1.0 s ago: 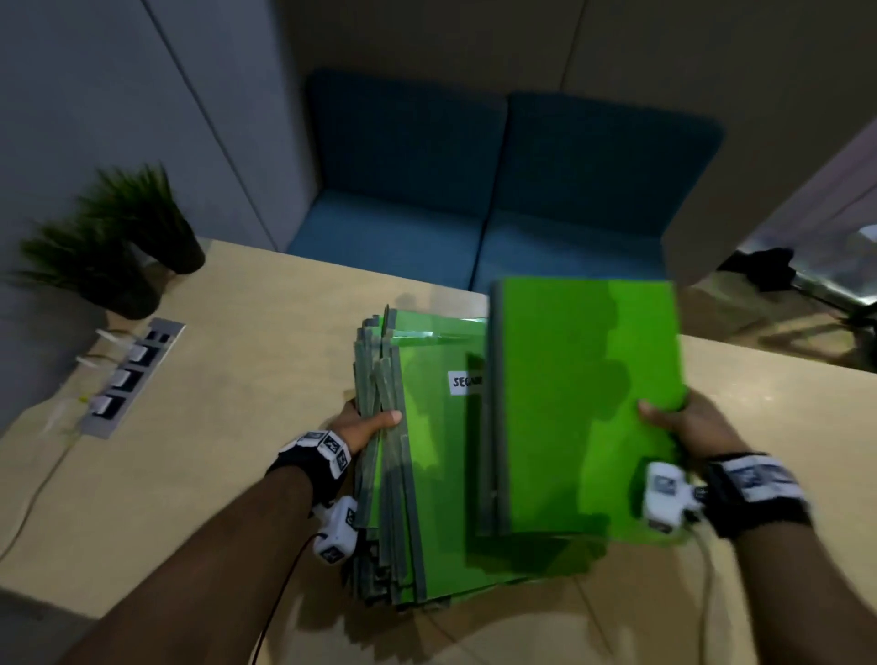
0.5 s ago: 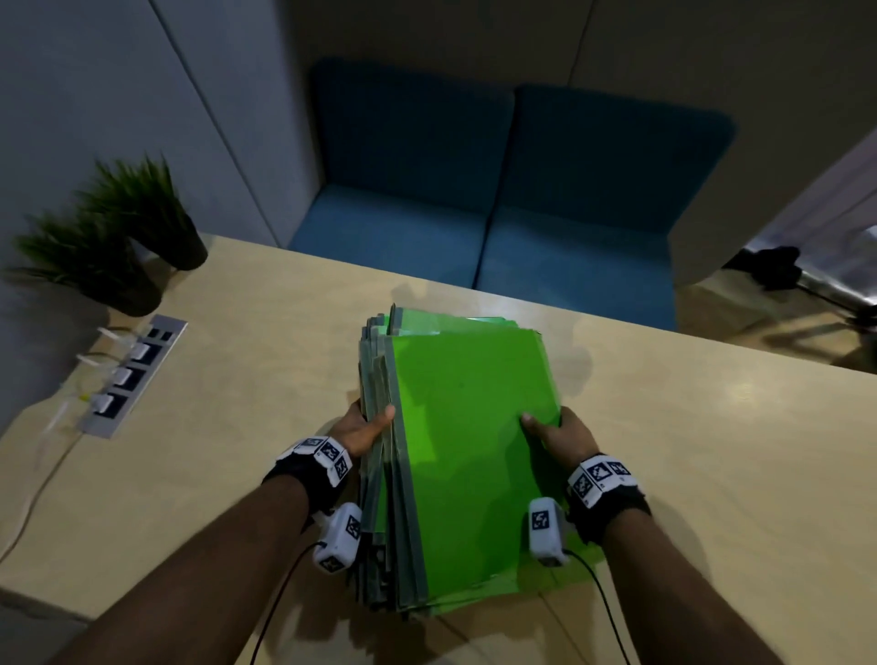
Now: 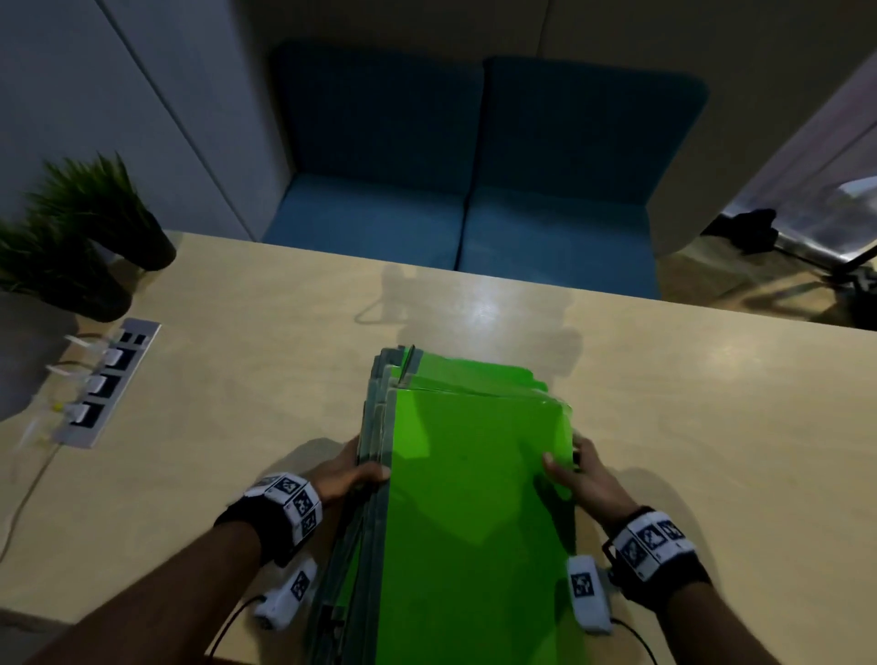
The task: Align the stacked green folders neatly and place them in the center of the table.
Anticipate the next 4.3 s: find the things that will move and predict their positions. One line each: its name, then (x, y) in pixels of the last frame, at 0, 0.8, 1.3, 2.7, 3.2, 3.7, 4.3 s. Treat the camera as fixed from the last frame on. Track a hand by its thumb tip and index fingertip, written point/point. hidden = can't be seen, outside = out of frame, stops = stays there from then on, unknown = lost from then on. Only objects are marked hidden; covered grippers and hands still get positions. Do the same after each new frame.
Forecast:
stack of green folders: (463, 518) (468, 524) (466, 521) (461, 523) (453, 523) (476, 383) (465, 357)
left hand: (404, 478)/(385, 439) (438, 362)/(409, 304) (430, 388)/(423, 364) (435, 425)/(381, 411) (420, 420)/(399, 412) (388, 374)/(387, 314) (375, 378)/(273, 195)
right hand: (540, 453)/(554, 439) (465, 392)/(475, 363) (543, 407)/(556, 389) (524, 443)/(534, 473) (519, 447)/(532, 464) (552, 361)/(585, 330) (662, 346)/(683, 244)

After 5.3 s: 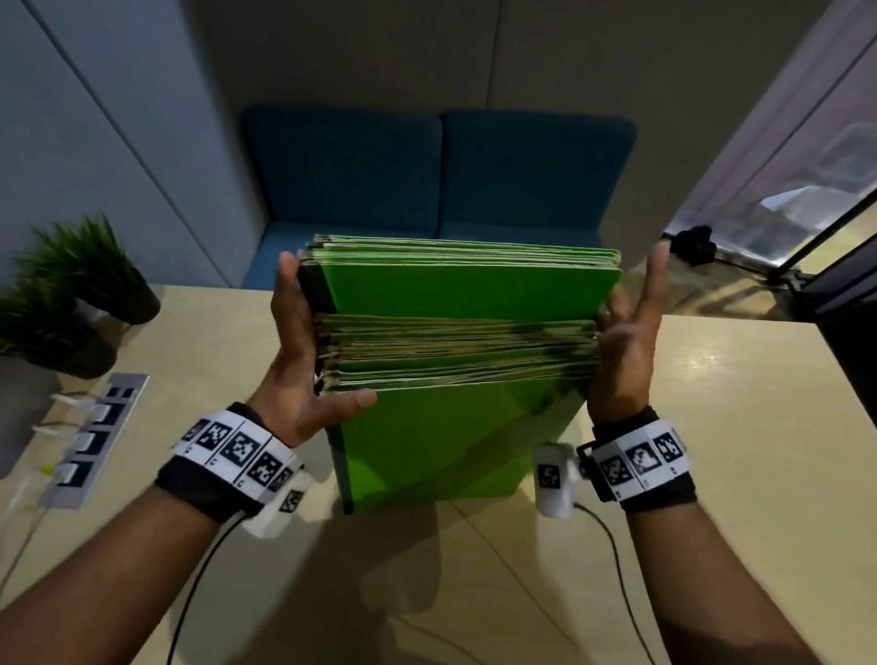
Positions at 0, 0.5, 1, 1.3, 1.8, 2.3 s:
stack of green folders: (456, 370) (460, 373) (460, 366) (437, 362) (211, 487) (179, 531)
left hand: (383, 371)/(282, 249) (378, 411)/(352, 366) (395, 458)/(367, 397) (358, 411)/(349, 365) (147, 435)/(130, 434) (125, 463)/(120, 468)
right hand: (620, 309)/(619, 243) (587, 346)/(552, 345) (535, 435)/(524, 376) (492, 390)/(504, 351) (262, 429)/(299, 454) (228, 485)/(300, 464)

